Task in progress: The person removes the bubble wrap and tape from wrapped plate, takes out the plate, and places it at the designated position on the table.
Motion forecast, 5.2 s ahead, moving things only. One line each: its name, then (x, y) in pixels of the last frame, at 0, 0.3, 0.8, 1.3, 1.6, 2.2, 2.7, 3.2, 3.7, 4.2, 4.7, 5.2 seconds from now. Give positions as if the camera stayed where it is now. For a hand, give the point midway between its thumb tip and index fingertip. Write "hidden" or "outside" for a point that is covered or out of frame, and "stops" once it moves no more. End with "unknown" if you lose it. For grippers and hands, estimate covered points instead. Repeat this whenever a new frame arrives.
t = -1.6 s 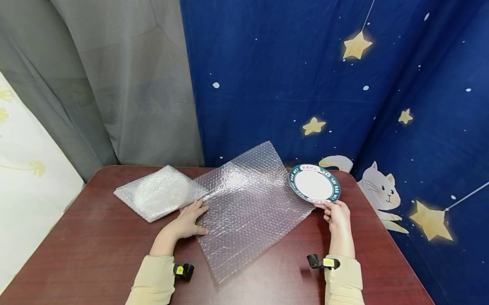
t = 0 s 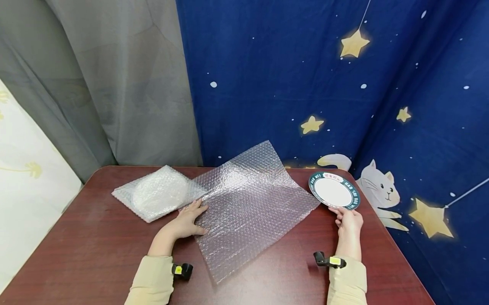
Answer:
right hand: (335, 206) (338, 208) (338, 208) (339, 211) (340, 211) (340, 213) (340, 207) (335, 198) (324, 191) (306, 189) (285, 191) (262, 195)

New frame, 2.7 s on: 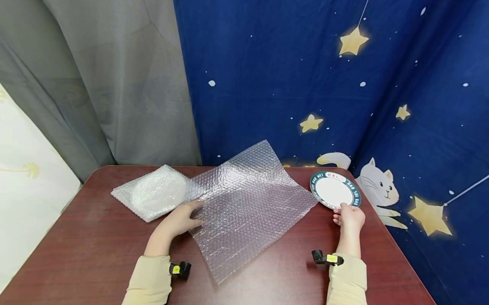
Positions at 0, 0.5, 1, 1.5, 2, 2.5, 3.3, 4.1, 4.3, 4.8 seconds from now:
left hand: (198, 212) (194, 206) (181, 199) (169, 195) (155, 192) (149, 193) (127, 195) (114, 198) (109, 198) (105, 199)
right hand: (339, 206) (334, 196) (324, 190) (306, 188) (285, 189) (261, 194) (231, 198) (199, 203) (191, 206) (181, 209)

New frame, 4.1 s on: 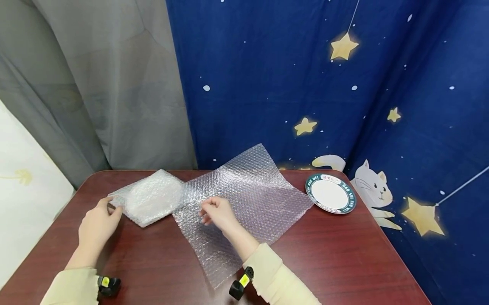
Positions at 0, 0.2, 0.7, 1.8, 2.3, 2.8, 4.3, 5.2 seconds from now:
bubble-wrapped white plate: (154, 197) (154, 197) (154, 197) (154, 197) (154, 197) (154, 197) (144, 204) (137, 200)
left hand: (108, 204) (104, 203) (99, 204) (113, 209) (118, 217) (126, 219) (125, 225) (115, 222)
right hand: (195, 207) (187, 210) (176, 214) (159, 218) (157, 219) (158, 217) (157, 216) (154, 215)

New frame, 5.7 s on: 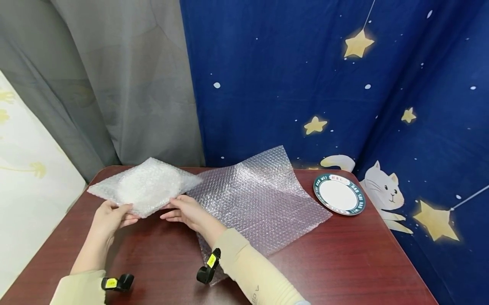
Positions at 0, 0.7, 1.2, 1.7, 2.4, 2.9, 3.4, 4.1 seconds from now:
bubble-wrapped white plate: (148, 186) (149, 178) (157, 178) (169, 181) (192, 184) (207, 186) (221, 188) (233, 195)
left hand: (123, 207) (123, 198) (131, 199) (145, 201) (169, 202) (184, 203) (194, 209) (203, 212)
right hand: (164, 203) (163, 195) (172, 197) (185, 200) (208, 203) (223, 205) (237, 208) (248, 213)

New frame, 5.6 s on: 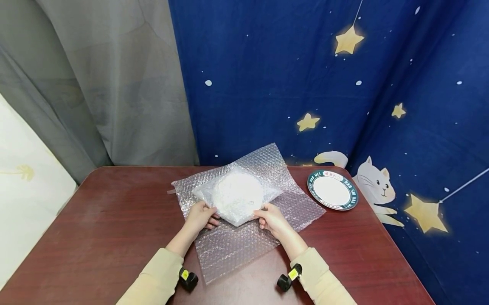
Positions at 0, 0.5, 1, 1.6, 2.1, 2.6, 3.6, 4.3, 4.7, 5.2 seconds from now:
right hand: (251, 213) (251, 214) (250, 214) (249, 216) (252, 218) (252, 210) (230, 201) (225, 205) stops

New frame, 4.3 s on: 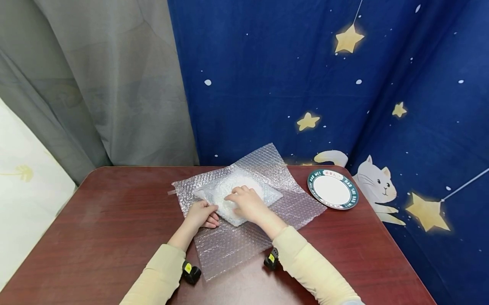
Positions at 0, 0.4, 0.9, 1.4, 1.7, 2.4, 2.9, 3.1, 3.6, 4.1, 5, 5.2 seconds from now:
right hand: (225, 205) (223, 208) (225, 208) (228, 209) (228, 210) (229, 206) (231, 202) (233, 205) (236, 213) (239, 210) (252, 195) (254, 194)

